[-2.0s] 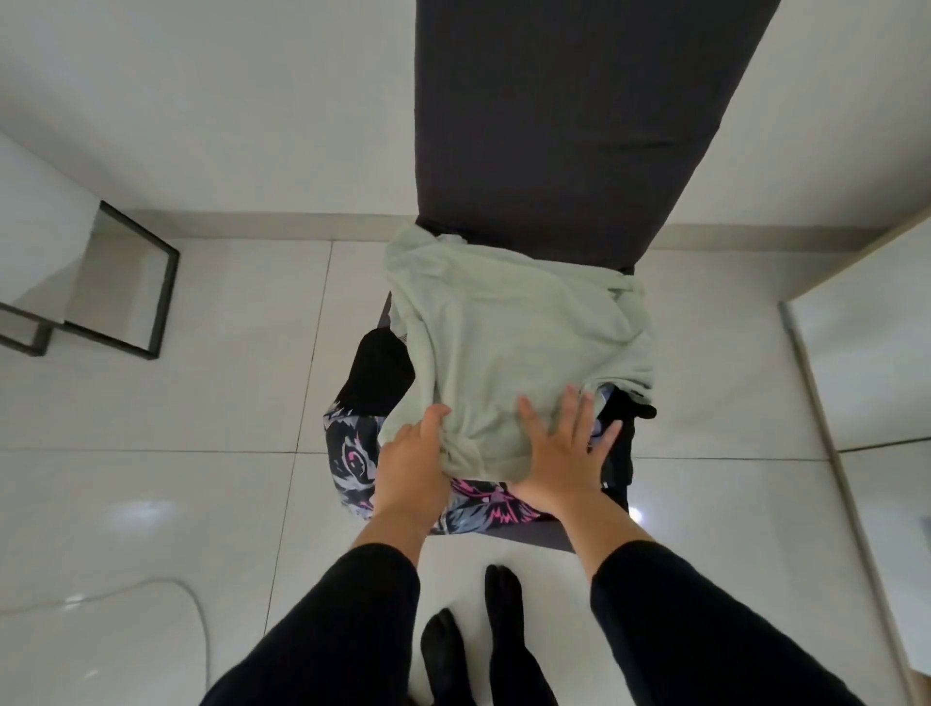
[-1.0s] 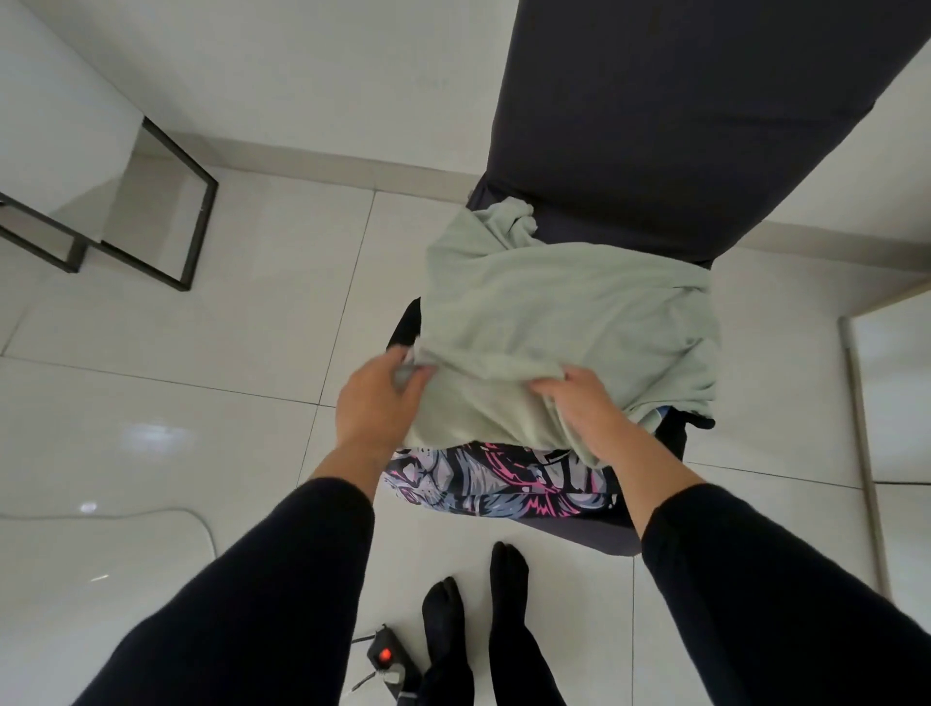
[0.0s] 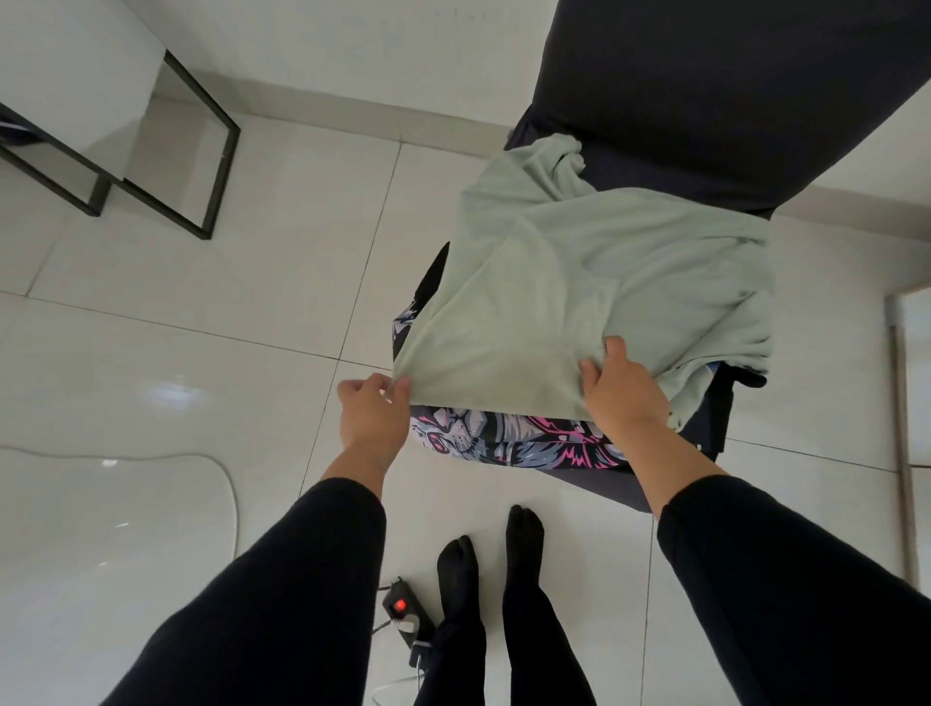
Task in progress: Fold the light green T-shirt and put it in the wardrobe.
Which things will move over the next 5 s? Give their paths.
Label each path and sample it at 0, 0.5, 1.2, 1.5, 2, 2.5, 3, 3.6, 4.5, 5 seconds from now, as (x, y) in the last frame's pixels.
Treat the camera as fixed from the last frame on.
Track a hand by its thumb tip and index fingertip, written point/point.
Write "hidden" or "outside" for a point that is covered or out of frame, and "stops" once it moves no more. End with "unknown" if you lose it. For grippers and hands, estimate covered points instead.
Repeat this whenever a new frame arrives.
light green T-shirt: (589, 296) (585, 295) (584, 296) (611, 302) (632, 327) (628, 316) (607, 307) (595, 306) (597, 301) (585, 299)
left hand: (403, 378)/(395, 390) (386, 378)/(377, 359) (671, 418)/(685, 382) (708, 395)/(716, 357) (789, 487)/(742, 465) (753, 362)/(724, 354) (603, 373)/(626, 363) (541, 262)/(511, 243) (479, 330)/(488, 331) (421, 384)/(407, 396)
right hand: (592, 356)/(608, 343) (601, 378)/(600, 352) (760, 368)/(741, 343) (827, 398)/(802, 366) (885, 534)/(849, 514) (881, 408)/(863, 388) (713, 362)/(691, 359) (614, 305)/(600, 328) (598, 360)/(573, 347) (508, 302)/(508, 285)

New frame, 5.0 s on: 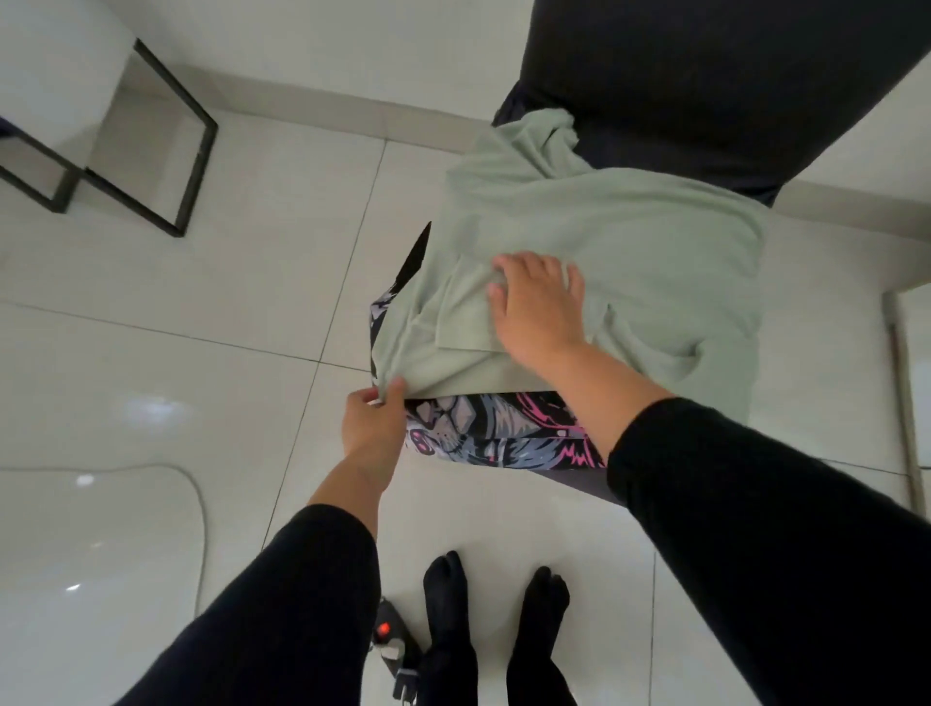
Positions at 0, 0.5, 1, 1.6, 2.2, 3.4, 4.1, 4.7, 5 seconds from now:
light green T-shirt: (582, 277) (556, 270) (585, 273) (569, 273) (587, 279) (580, 294) (579, 283) (598, 299) (617, 291)
left hand: (400, 376)/(385, 391) (346, 366)/(339, 379) (378, 283)/(394, 272) (348, 259)/(353, 266) (398, 262)/(400, 261) (680, 345)/(686, 317) (692, 294)/(674, 293) (687, 196)/(660, 188) (691, 172)/(692, 163)
right hand: (497, 281)/(496, 264) (432, 264)/(425, 263) (502, 286)/(503, 295) (473, 263)/(473, 271) (547, 274)/(534, 286) (765, 358)/(749, 330) (768, 325)/(750, 316) (762, 221)/(749, 211) (817, 215)/(798, 202)

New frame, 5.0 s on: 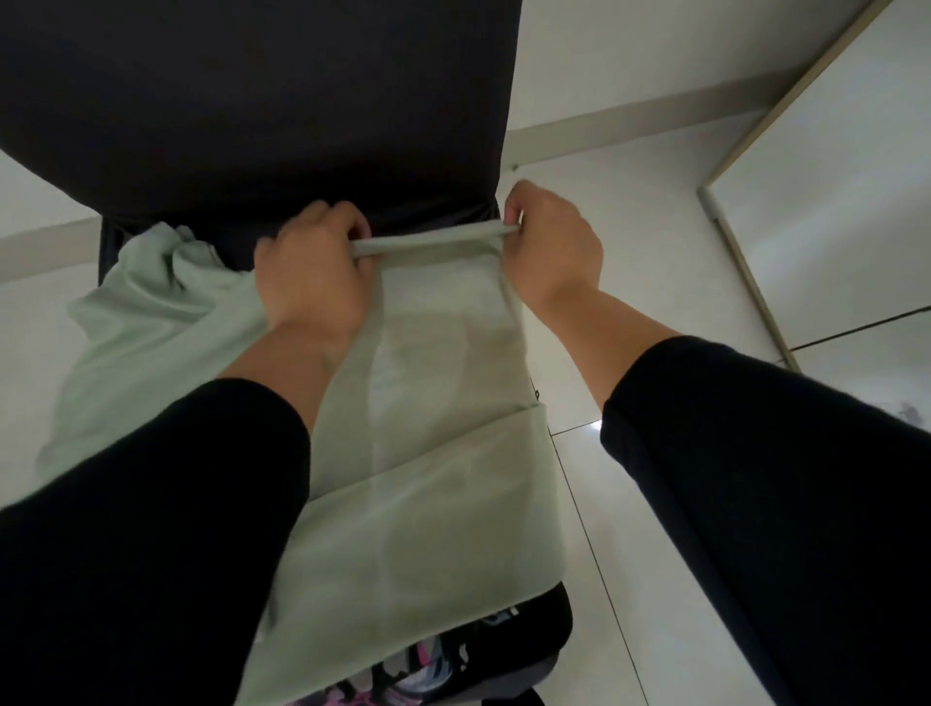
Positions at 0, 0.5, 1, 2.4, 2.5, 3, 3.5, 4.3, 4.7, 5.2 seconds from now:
light green T-shirt: (349, 437) (272, 505) (272, 518) (270, 564) (269, 565) (264, 573) (269, 569) (248, 549) (243, 550) (274, 531)
left hand: (366, 247)/(362, 233) (414, 438)/(418, 423) (305, 459)/(324, 436) outside/(21, 632) outside/(38, 628) outside/(16, 670) outside outside outside outside
right hand: (538, 232)/(513, 223) (587, 388)/(560, 369) (458, 437)/(427, 416) (211, 491)/(261, 447) (228, 484)/(287, 450) (231, 494)/(262, 497) (198, 486)/(203, 451) (89, 434)/(122, 441) (93, 437)/(139, 434) (150, 443)/(156, 409)

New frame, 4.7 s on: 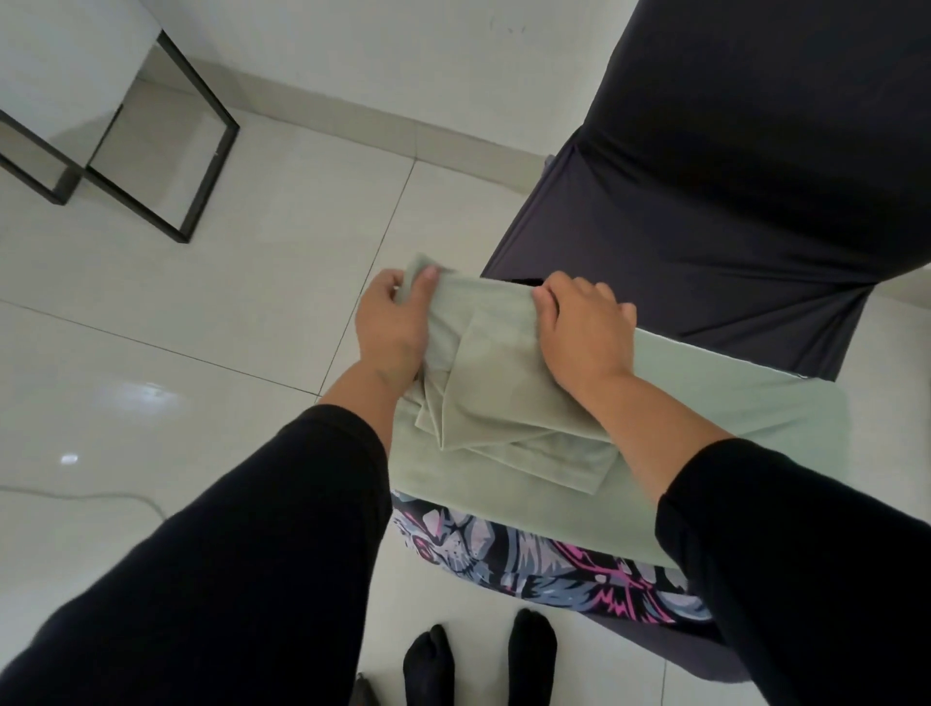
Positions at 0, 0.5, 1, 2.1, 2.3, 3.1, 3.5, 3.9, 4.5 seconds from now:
light green T-shirt: (589, 422) (620, 424) (597, 431) (630, 438) (633, 438) (698, 454) (745, 452) (708, 448) (582, 406)
left hand: (431, 266)/(421, 292) (452, 263)/(425, 227) (740, 475)/(751, 451) (841, 540)/(834, 525) (844, 551)/(829, 535) outside outside outside (401, 235)/(503, 263)
right hand: (545, 282)/(547, 298) (574, 308)/(568, 287) (840, 502)/(826, 450) (770, 584)/(760, 579) (754, 584)/(750, 592) outside outside outside/(919, 344) (496, 309)/(491, 279)

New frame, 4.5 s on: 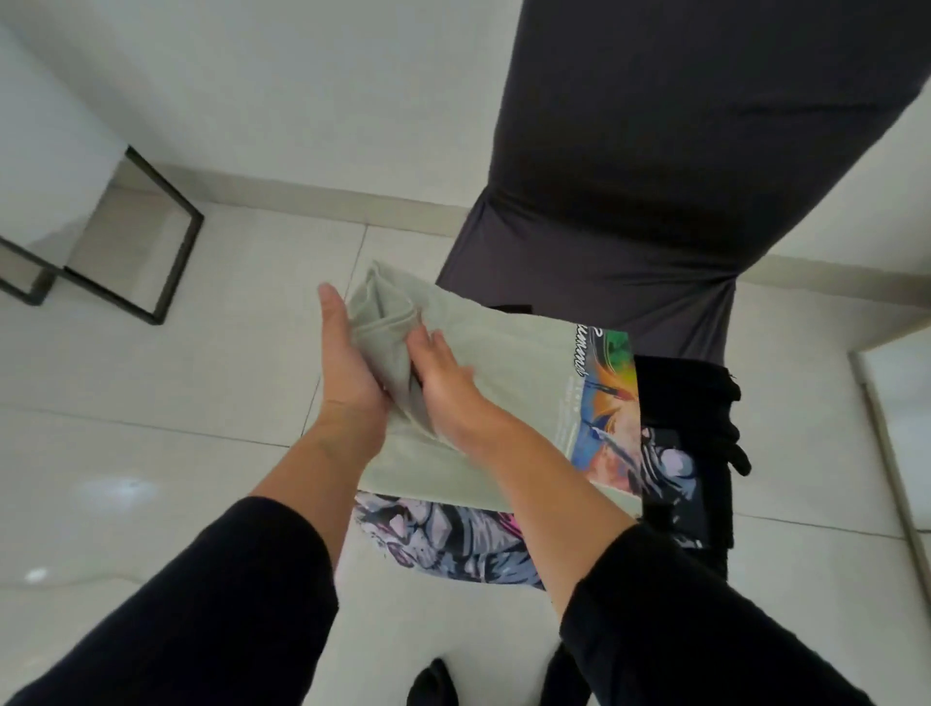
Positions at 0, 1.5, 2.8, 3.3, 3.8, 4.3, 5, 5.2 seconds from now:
light green T-shirt: (495, 396) (476, 382) hidden hidden hidden hidden hidden hidden
left hand: (331, 284)/(415, 295) (335, 438)/(293, 411) unknown
right hand: (416, 331)/(415, 310) (358, 350)/(355, 358) unknown

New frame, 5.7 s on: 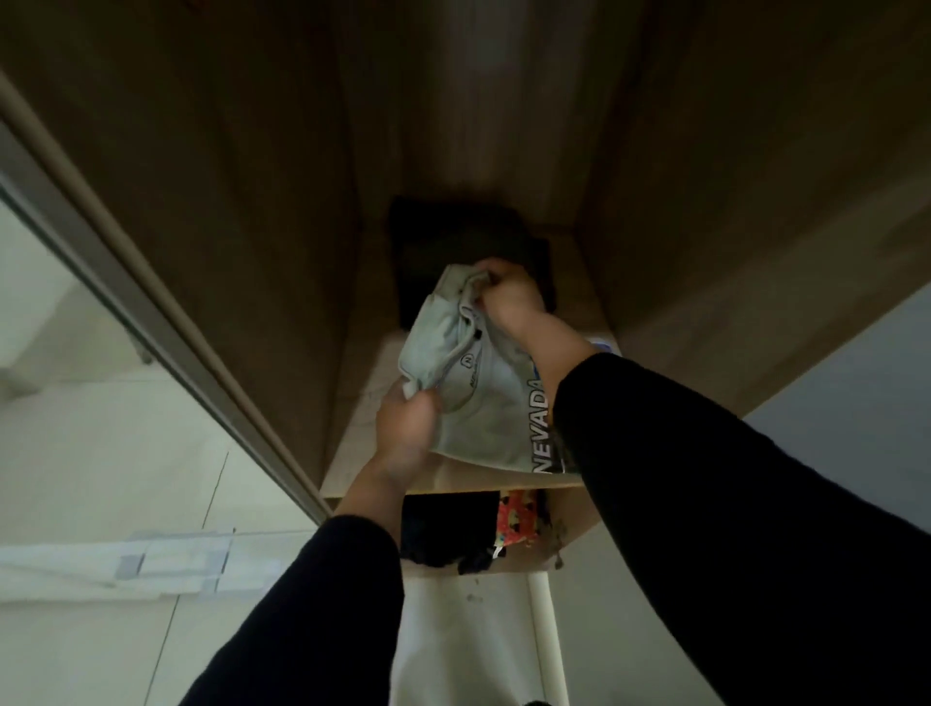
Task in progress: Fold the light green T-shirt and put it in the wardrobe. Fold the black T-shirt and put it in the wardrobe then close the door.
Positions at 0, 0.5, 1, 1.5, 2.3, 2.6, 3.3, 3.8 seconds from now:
light green T-shirt: (492, 393) (470, 405) (487, 402) (487, 402) (487, 402) (487, 402) hidden hidden
left hand: (437, 402)/(444, 385) (423, 384)/(395, 352) (443, 388)/(423, 355) (437, 396)/(421, 359) outside unknown
right hand: (481, 284)/(465, 271) (449, 323)/(439, 301) (531, 365)/(542, 342) (540, 370)/(550, 339) outside/(271, 613) unknown

